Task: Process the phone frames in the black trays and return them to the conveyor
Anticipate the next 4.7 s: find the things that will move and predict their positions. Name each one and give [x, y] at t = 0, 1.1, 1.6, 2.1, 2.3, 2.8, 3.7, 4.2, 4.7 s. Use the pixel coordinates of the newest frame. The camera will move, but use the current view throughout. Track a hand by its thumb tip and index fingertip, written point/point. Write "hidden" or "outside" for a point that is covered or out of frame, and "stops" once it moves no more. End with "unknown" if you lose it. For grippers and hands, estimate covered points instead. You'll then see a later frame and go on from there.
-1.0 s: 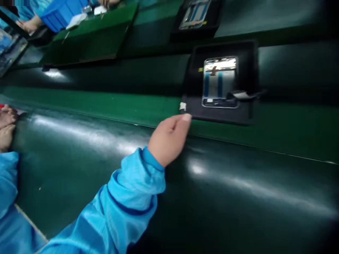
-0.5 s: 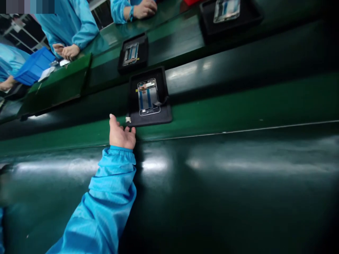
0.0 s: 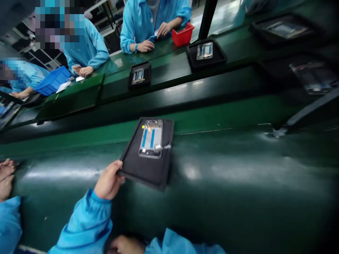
black tray with phone frame: [149, 152] [152, 221] [156, 216] [154, 231] [152, 229] stops
left hand: [124, 162]/[125, 164] [108, 218]/[113, 222] [123, 241]/[123, 224] outside/[130, 245] outside outside outside stops
right hand: outside outside outside/[177, 249] outside outside outside outside/[213, 251] outside outside

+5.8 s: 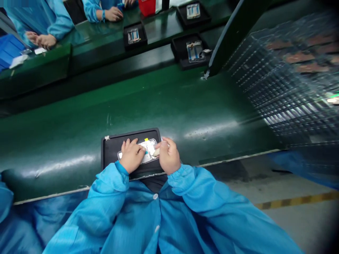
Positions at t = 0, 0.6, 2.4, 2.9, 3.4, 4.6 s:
black tray with phone frame: [132, 153] [132, 153] [132, 153] [137, 157] [79, 142] hidden
cream-colored pen-shaped tool: [157, 152] [152, 144] [150, 141] [152, 139] [153, 146] [147, 135]
left hand: [143, 149]/[144, 150] [144, 150]/[145, 147] [140, 144]/[140, 142] [117, 183]/[117, 174] [84, 161]/[84, 165] [104, 156]/[105, 152]
right hand: [161, 142]/[160, 138] [155, 137]/[155, 132] [154, 131]/[154, 128] [159, 124]/[159, 126] [154, 133]/[156, 135] [144, 120]/[147, 121]

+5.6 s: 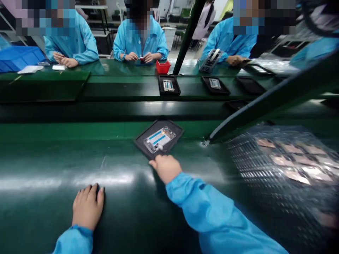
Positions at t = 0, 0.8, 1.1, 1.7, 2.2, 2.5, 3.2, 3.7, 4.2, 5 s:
black tray with phone frame: [159, 138] [126, 206] stops
cream-colored pen-shaped tool: hidden hidden hidden outside [141, 230] [138, 233] [140, 218] [137, 214] [133, 206] [145, 199]
left hand: [101, 190]/[97, 186] [94, 238]/[97, 220] [121, 250]/[124, 235] [124, 240]/[126, 238] [125, 228]/[127, 228] [125, 228]/[127, 229] [122, 222]/[125, 219] [124, 208]/[125, 206] [124, 210]/[126, 203] [121, 207]/[125, 200]
right hand: [152, 163]/[158, 164] outside/[131, 238] [128, 251]/[128, 248] [133, 227]/[131, 232] [149, 220]/[147, 207] [145, 225]/[144, 215] [144, 202]/[139, 202] [143, 197]/[138, 193] [137, 196]/[136, 188] [151, 183]/[147, 183]

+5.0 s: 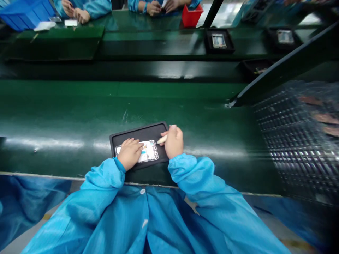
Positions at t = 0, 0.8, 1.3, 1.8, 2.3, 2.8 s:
black tray with phone frame: [142, 146] [142, 146] [145, 148] [143, 148] [118, 130] [34, 133]
cream-colored pen-shaped tool: [163, 140] [162, 143] [193, 143] [187, 140] [183, 138] [182, 137]
left hand: [141, 147]/[143, 145] [137, 137]/[138, 137] [119, 180]/[118, 170] [119, 169]/[116, 169] [107, 154]/[103, 157] [70, 136]/[70, 134]
right hand: [169, 126]/[164, 130] [169, 130]/[168, 130] [205, 134]/[200, 132] [196, 131]/[194, 133] [191, 129]/[188, 132] [190, 127]/[185, 132]

